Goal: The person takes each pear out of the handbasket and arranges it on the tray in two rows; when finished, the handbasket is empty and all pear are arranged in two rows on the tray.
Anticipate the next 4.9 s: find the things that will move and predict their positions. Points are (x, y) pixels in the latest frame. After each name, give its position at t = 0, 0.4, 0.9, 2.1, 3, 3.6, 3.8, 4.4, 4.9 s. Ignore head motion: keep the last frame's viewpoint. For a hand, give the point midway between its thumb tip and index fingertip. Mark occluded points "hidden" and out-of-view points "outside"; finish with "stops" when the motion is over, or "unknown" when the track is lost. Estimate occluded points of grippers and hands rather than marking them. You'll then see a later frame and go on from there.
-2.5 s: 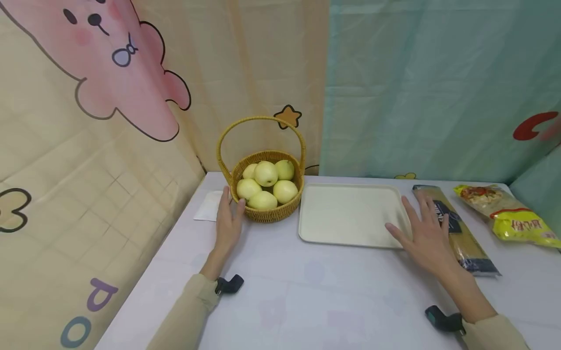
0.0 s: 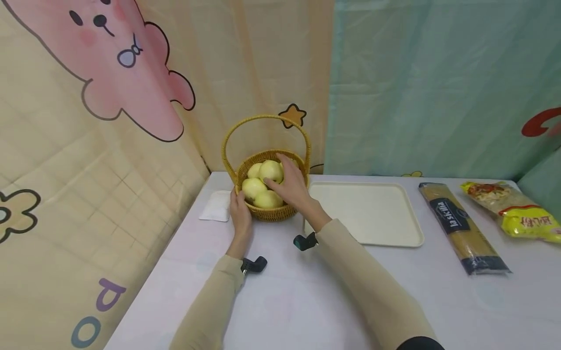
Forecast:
pale yellow pear: (271, 172) (270, 172) (269, 172) (302, 182) (319, 192) stops
right hand: (269, 166) (267, 168) (266, 170) (301, 181) (319, 187) (322, 170) (315, 172) (284, 176) (281, 186)

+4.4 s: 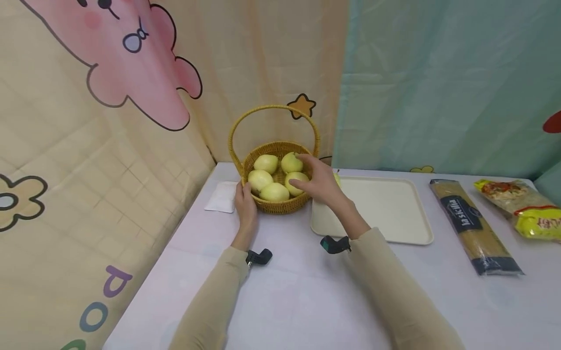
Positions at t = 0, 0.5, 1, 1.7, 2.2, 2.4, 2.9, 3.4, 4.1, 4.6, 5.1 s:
pale yellow pear: (295, 184) (295, 183) (294, 183) (307, 173) (353, 176) (362, 179) (370, 187) (364, 188) stops
right hand: (292, 169) (289, 180) (291, 183) (303, 173) (349, 176) (360, 176) (367, 185) (363, 183) (363, 183) (365, 173) (340, 175)

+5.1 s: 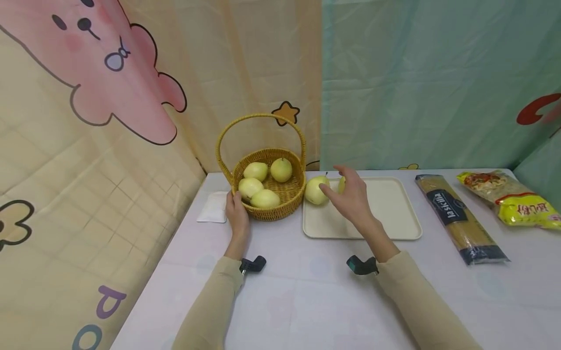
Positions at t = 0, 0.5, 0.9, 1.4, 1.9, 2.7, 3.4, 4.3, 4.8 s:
pale yellow pear: (265, 199) (265, 199) (265, 199) (263, 198) (262, 198) (264, 195) (271, 187) (318, 181) (356, 167)
right hand: (327, 177) (294, 183) (269, 184) (261, 189) (259, 196) (261, 200) (266, 184) (316, 178) (357, 161)

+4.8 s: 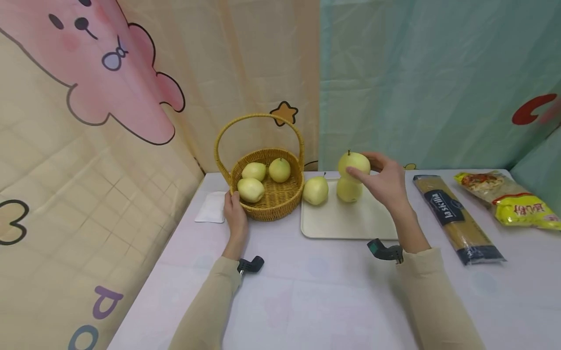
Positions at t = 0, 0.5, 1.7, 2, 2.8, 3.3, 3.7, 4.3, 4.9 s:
pale yellow pear: (354, 167) (381, 176) (386, 187) stops
right hand: (355, 162) (383, 168) (387, 178) (388, 177) (382, 152) (358, 158) (329, 169) (285, 179) (254, 179)

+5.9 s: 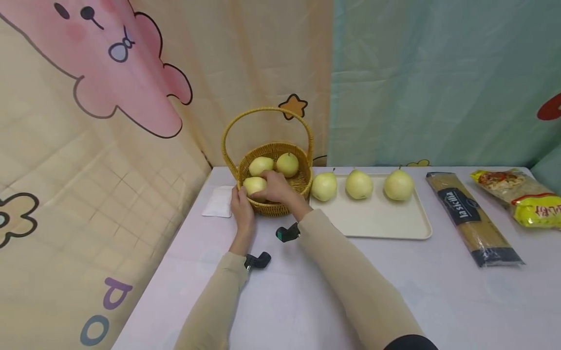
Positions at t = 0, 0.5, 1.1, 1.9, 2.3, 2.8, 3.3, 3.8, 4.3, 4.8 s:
pale yellow pear: (255, 187) (257, 182) (269, 176) (302, 192) (322, 208) (322, 216) (321, 217) stops
right hand: (252, 185) (255, 182) (266, 176) (300, 190) (322, 207) (323, 218) (329, 209) (332, 201) (327, 201) (324, 187)

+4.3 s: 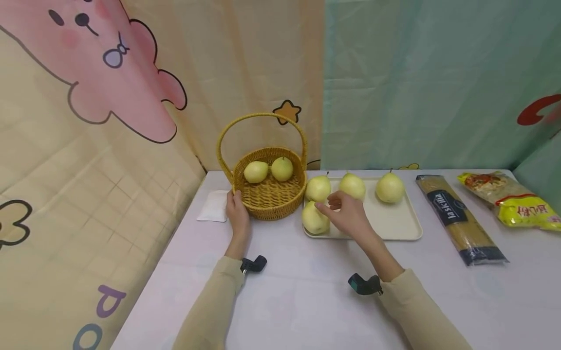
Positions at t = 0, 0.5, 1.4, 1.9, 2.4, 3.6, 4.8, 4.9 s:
greenish-yellow pear: (281, 168) (281, 168) (281, 168) (281, 168) (280, 168) (278, 169) (331, 193) (335, 197)
right hand: (321, 203) (318, 190) (285, 166) (279, 162) (277, 163) (276, 167) (329, 188) (334, 192)

